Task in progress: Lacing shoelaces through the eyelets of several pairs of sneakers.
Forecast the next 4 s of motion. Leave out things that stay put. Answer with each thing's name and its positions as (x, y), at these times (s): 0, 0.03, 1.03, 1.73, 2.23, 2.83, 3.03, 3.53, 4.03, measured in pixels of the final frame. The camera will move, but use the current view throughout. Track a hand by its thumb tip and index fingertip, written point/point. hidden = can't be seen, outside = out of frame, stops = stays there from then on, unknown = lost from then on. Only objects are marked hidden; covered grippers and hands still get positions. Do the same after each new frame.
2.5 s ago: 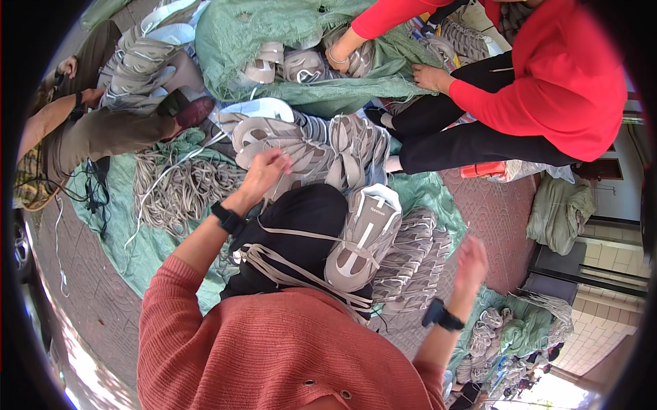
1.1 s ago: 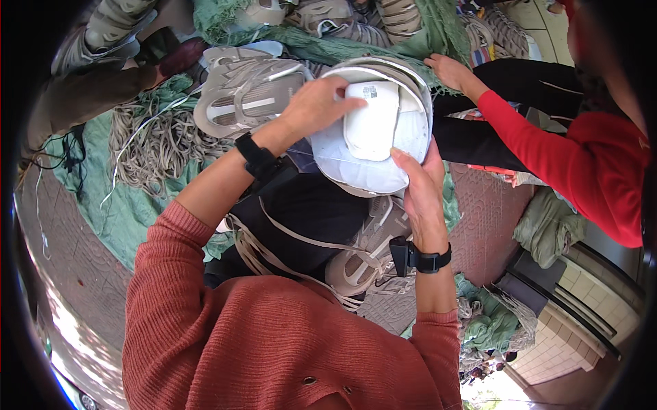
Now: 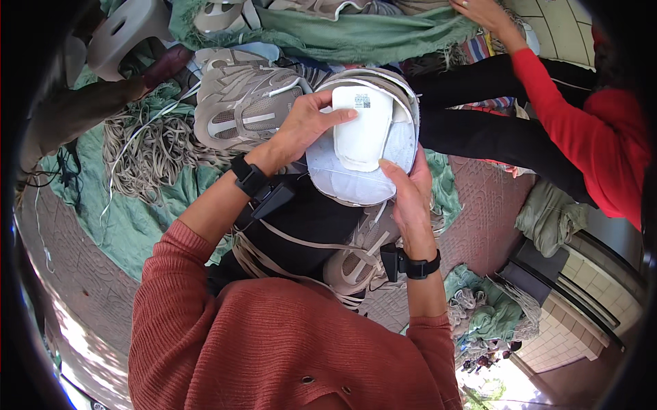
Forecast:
flat beige shoelace: (328, 246) (328, 246) (345, 234) (338, 215) (334, 224) (349, 242) (365, 269) (376, 286) (389, 376)
bundle of nested taupe sneaker uppers: (328, 123) (329, 122) (313, 110) stops
left hand: (355, 114)/(356, 103) (353, 114)/(353, 101) (301, 322)/(334, 275) (56, 126)/(65, 98) (90, 106)/(100, 94) (52, 90)/(54, 85) unknown
right hand: (385, 163)/(402, 134) (384, 161)/(402, 133) (451, 253)/(456, 240) (491, 224)/(493, 211) (512, 185)/(513, 173) (550, 241)/(550, 230) (539, 303)/(543, 296) (498, 384)/(500, 378) (547, 403)/(562, 387)

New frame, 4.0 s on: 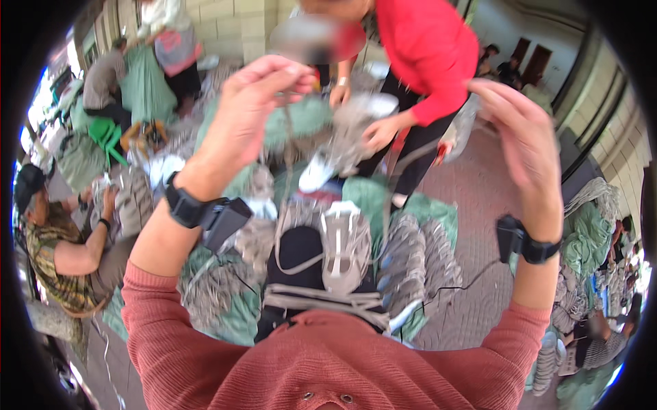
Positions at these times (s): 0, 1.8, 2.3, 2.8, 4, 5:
flat beige shoelace: (334, 256) (338, 253) (347, 240) (332, 243) (322, 263) (335, 261)
left hand: (293, 68)/(305, 68) (321, 242)/(323, 252) (336, 238)/(335, 232) (186, 175)/(189, 176) (279, 279)/(280, 279) (318, 258)/(319, 256)

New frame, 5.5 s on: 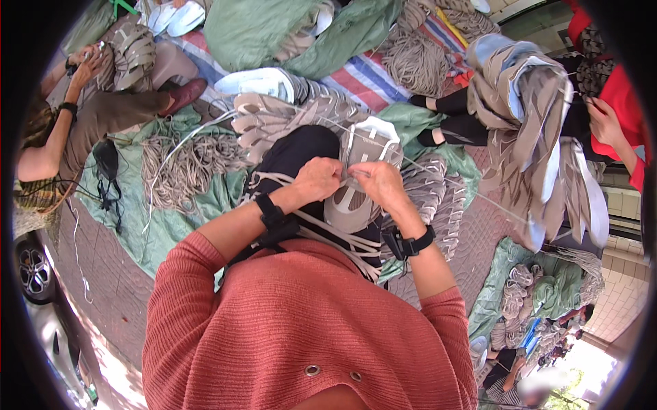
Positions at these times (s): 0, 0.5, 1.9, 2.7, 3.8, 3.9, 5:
flat beige shoelace: (347, 176) (347, 182) (349, 185) (342, 192) (340, 185) (340, 185) (352, 179)
left hand: (333, 179)/(337, 182) (340, 182)/(341, 184) (340, 184)/(355, 167) (334, 188)/(338, 174) (335, 186)/(337, 177) (337, 184)/(338, 174) (337, 178)/(334, 166)
right hand: (356, 174)/(352, 170) (357, 177)/(353, 173) (368, 197)/(358, 189) (361, 190)/(354, 185) (359, 185)/(350, 182) (358, 183)/(350, 180) (348, 174)/(347, 167)

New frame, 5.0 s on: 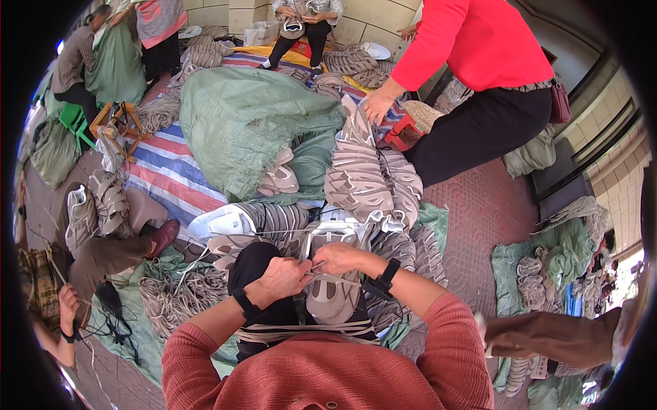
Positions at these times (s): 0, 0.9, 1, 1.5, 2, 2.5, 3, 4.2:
left hand: (310, 279)/(304, 271) (310, 283)/(305, 277) (311, 282)/(306, 275) (307, 285)/(302, 272) (308, 270)/(312, 260) (287, 271)/(288, 268) (286, 274)/(285, 277) (319, 267)/(315, 262)
right hand: (319, 272)/(316, 267) (328, 272)/(332, 270) (328, 273)/(329, 271) (313, 273)/(313, 269) (443, 166)/(441, 166) (429, 201)/(427, 197) (327, 268)/(333, 268) (351, 260)/(349, 250)

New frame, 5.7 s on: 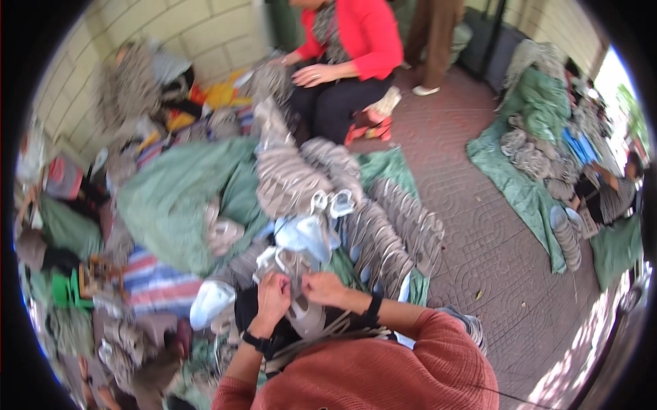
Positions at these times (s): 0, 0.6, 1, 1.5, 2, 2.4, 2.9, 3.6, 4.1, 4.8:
taupe sneaker upper with white trim: (300, 292) (297, 294) (297, 296) (290, 294) (285, 300) (288, 294) (296, 297) (293, 299) (288, 298) (286, 295)
left hand: (285, 287)/(284, 284) (294, 291)/(296, 287) (296, 289)/(298, 287) (85, 283)/(79, 276) (90, 314)/(87, 304) (295, 295)/(289, 290) (292, 299)/(290, 289) (298, 299)/(291, 295) (287, 300)/(282, 298) (288, 298)/(284, 293)
right hand: (304, 289)/(306, 288) (306, 290)/(291, 268) (310, 287)/(303, 276) (304, 287)/(301, 280) (312, 281)/(305, 277) (305, 278)/(295, 276) (301, 283)/(291, 281) (300, 284)/(288, 284) (302, 291)/(292, 293) (298, 289)/(293, 286)

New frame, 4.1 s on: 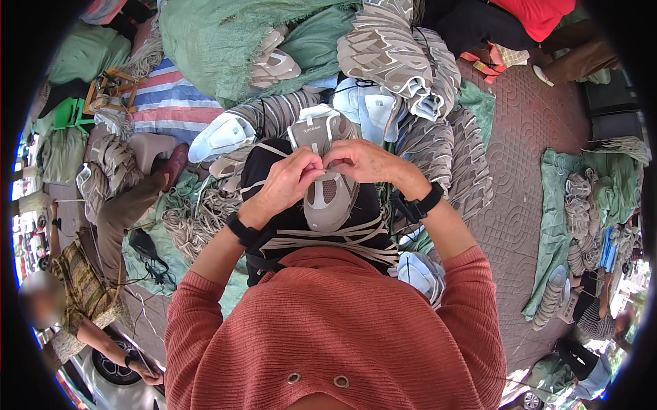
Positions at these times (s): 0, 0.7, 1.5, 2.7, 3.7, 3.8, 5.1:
taupe sneaker upper with white trim: (325, 172) (326, 168) (328, 172) (328, 173) (349, 165) (328, 164) (306, 272)
flat beige shoelace: (324, 169) (326, 166) (327, 177) (321, 164) (290, 144) (269, 149) outside
left hand: (320, 172)/(315, 167) (320, 171)/(320, 163) (315, 166)/(315, 157) (246, 95)/(268, 100) (83, 152)/(87, 144) (77, 163)/(80, 154) unknown
right hand: (339, 170)/(327, 167) (337, 166)/(334, 160) (343, 170)/(342, 164) (343, 162)/(347, 159) (303, 152)/(305, 145) (294, 152)/(299, 147) unknown

